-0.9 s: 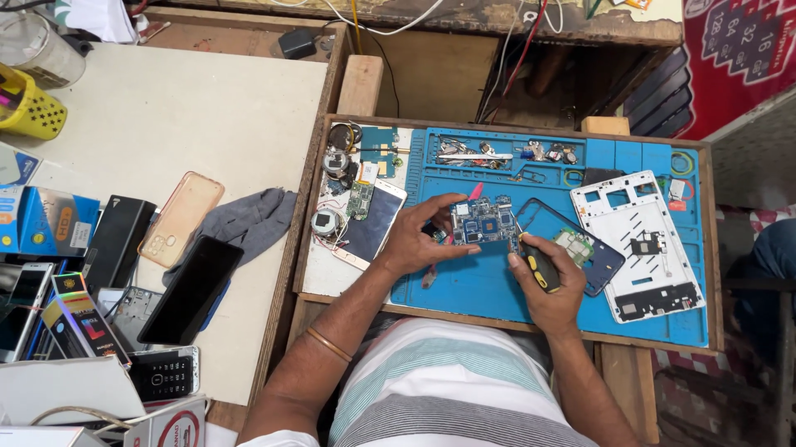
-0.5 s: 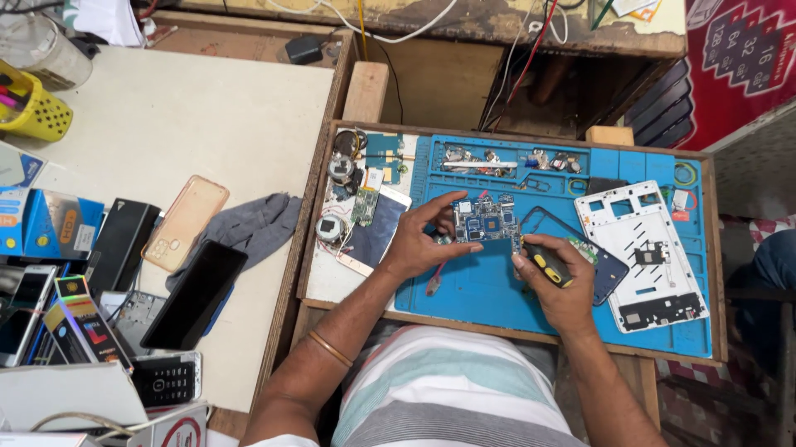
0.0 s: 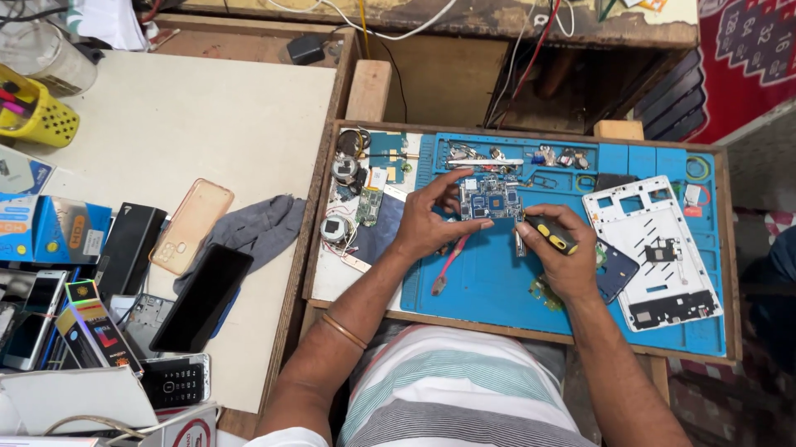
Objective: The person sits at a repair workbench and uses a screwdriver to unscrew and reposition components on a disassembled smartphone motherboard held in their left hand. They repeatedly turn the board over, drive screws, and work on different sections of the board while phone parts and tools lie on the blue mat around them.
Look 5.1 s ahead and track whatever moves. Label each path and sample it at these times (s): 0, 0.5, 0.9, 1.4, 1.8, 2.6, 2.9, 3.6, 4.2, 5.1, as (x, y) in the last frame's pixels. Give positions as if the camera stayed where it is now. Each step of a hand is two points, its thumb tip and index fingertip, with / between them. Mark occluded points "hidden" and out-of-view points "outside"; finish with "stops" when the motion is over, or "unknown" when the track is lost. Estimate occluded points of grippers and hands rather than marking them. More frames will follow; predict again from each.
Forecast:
blue smartphone motherboard: (491, 201) (490, 201) (496, 203) (498, 128) (489, 141) (496, 195) (498, 198) (495, 199) (496, 207) (498, 208)
yellow and black screwdriver: (547, 232) (546, 236) (551, 231) (566, 273) (541, 321) (568, 231) (547, 239) (534, 237) (526, 237) (535, 239)
left hand: (486, 227)/(473, 170) (487, 230)/(473, 173) (491, 233)/(478, 176) (504, 150)/(485, 99) (493, 162)/(475, 116) (497, 226)/(475, 168) (497, 231)/(477, 173) (498, 231)/(478, 182) (497, 235)/(486, 179) (500, 238)/(481, 189)
right hand: (520, 229)/(527, 213) (520, 229)/(524, 216) (530, 225)/(533, 213) (548, 265)/(551, 253) (523, 320)/(523, 307) (555, 227)/(573, 198) (532, 237)/(538, 216) (517, 237)/(519, 215) (510, 237)/(510, 217) (516, 237)/(514, 221)

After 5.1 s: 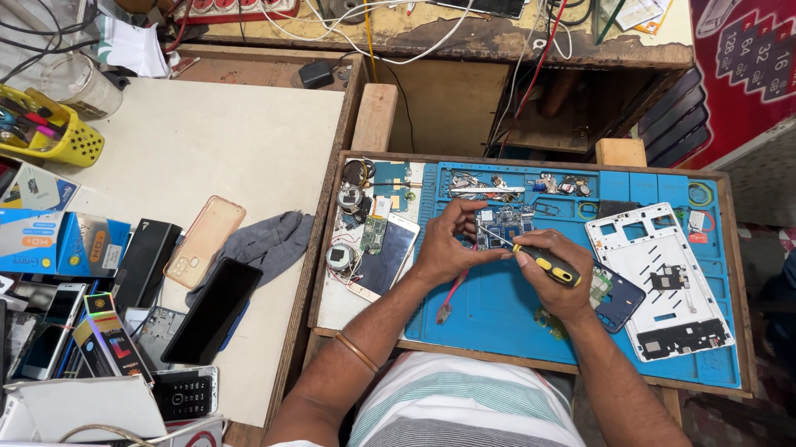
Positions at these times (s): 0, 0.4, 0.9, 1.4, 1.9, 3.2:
yellow and black screwdriver: (539, 260) (539, 257) (543, 261) (550, 254) (559, 237) (555, 240)
left hand: (504, 257)/(486, 207) (505, 258)/(487, 208) (504, 256)/(485, 207) (501, 250)/(479, 201) (493, 236)/(481, 190) (468, 205)/(472, 201)
right hand: (520, 256)/(518, 241) (521, 254)/(521, 237) (525, 257)/(522, 243) (541, 250)/(538, 234) (526, 238)/(536, 214) (521, 242)/(531, 219)

